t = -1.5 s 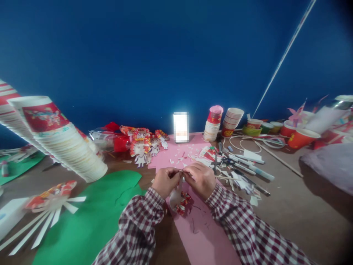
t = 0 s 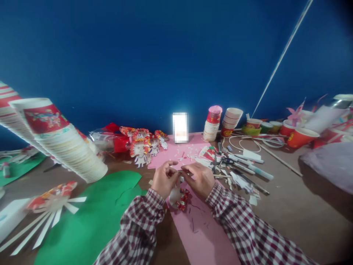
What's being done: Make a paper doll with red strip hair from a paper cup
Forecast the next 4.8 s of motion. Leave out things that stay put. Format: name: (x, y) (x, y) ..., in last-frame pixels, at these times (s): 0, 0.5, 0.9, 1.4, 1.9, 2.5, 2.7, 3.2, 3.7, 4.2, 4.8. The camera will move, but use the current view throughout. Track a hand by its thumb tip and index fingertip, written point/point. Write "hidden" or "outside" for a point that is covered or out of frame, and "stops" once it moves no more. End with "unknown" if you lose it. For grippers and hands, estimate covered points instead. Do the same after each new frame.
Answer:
left hand: (181, 171)/(179, 164) (181, 171)/(178, 163) (180, 168)/(179, 166) (180, 168)/(180, 167) (181, 169)/(185, 170) (180, 169)/(180, 178) (179, 169)/(179, 179) (179, 171)/(180, 177) (179, 171)/(181, 174) (179, 171)/(182, 173) (179, 170)/(180, 181)
right hand: (184, 172)/(181, 169) (184, 172)/(181, 173) (184, 171)/(182, 172) (184, 172)/(181, 173) (183, 172)/(182, 174) (183, 172)/(182, 174) (184, 172)/(182, 173) (183, 172)/(181, 174) (183, 171)/(181, 172) (183, 172)/(185, 175) (182, 173)/(185, 177)

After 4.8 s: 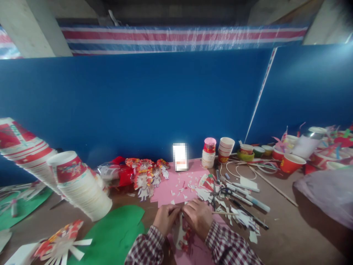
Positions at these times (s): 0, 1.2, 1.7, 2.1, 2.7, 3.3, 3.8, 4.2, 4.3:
red and white paper cup doll cutout: (183, 236) (182, 232) (180, 232) (181, 230) stops
left hand: (181, 206)/(182, 217) (181, 209)/(182, 209) (182, 211)/(178, 200) (182, 207)/(182, 204) (181, 207)/(182, 215) (180, 207)/(180, 217) (180, 208)/(180, 216) stops
right hand: (184, 210)/(186, 214) (184, 210)/(182, 209) (183, 211)/(181, 211) (184, 210)/(183, 212) (184, 211)/(182, 211) stops

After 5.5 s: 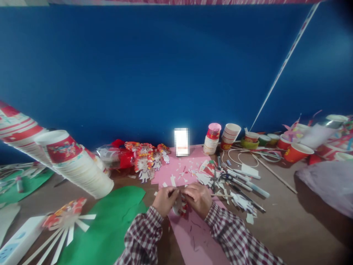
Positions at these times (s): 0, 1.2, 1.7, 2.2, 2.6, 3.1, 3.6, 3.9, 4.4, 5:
left hand: (179, 190)/(181, 196) (179, 189)/(176, 201) (180, 192)/(181, 198) (180, 194)/(182, 193) (180, 193)/(184, 194) (181, 192)/(181, 194) (178, 191)/(177, 195) (177, 194)/(177, 196) (176, 198)/(177, 197) (176, 199)/(178, 197)

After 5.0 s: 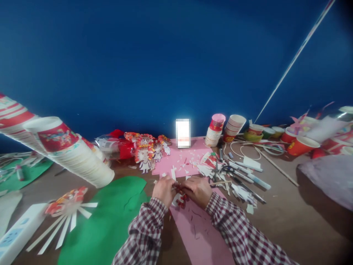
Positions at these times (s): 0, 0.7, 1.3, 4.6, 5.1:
left hand: (177, 189)/(179, 188) (179, 185)/(182, 184) (179, 183)/(179, 185) (176, 182)/(177, 181) (176, 180)/(173, 181)
right hand: (182, 188)/(181, 188) (185, 186)/(183, 186) (185, 182)/(183, 181) (190, 185)/(188, 182) (190, 188)/(185, 190)

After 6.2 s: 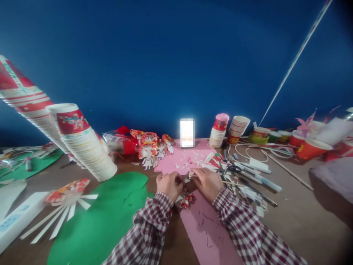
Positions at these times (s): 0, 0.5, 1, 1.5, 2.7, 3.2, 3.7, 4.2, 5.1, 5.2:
red and white paper cup doll cutout: (186, 199) (192, 208) (189, 205) stops
left hand: (183, 183)/(182, 182) (189, 181)/(188, 180) (187, 178)/(187, 176) (188, 180)/(189, 177) (187, 174)/(188, 180) (188, 174)/(187, 181) (187, 176)/(188, 180) (188, 177)/(189, 179) (187, 176)/(186, 182) (187, 175)/(186, 182)
right hand: (194, 176)/(191, 170) (191, 178)/(187, 173) (192, 175)/(190, 175) (192, 174)/(189, 172) (191, 176)/(189, 177) (191, 176)/(188, 176) (191, 176)/(188, 176) (191, 177)/(189, 178) stops

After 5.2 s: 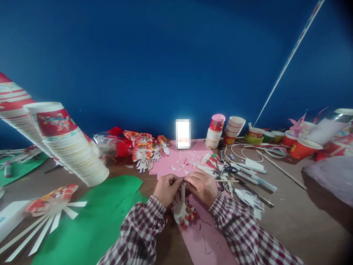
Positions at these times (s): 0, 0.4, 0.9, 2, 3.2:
red and white paper cup doll cutout: (184, 213) (185, 210) (185, 209) (184, 210) (183, 205)
left hand: (183, 178)/(182, 186) (184, 179)/(184, 182) (185, 182)/(185, 181) (184, 178)/(180, 173) (181, 184)/(181, 173)

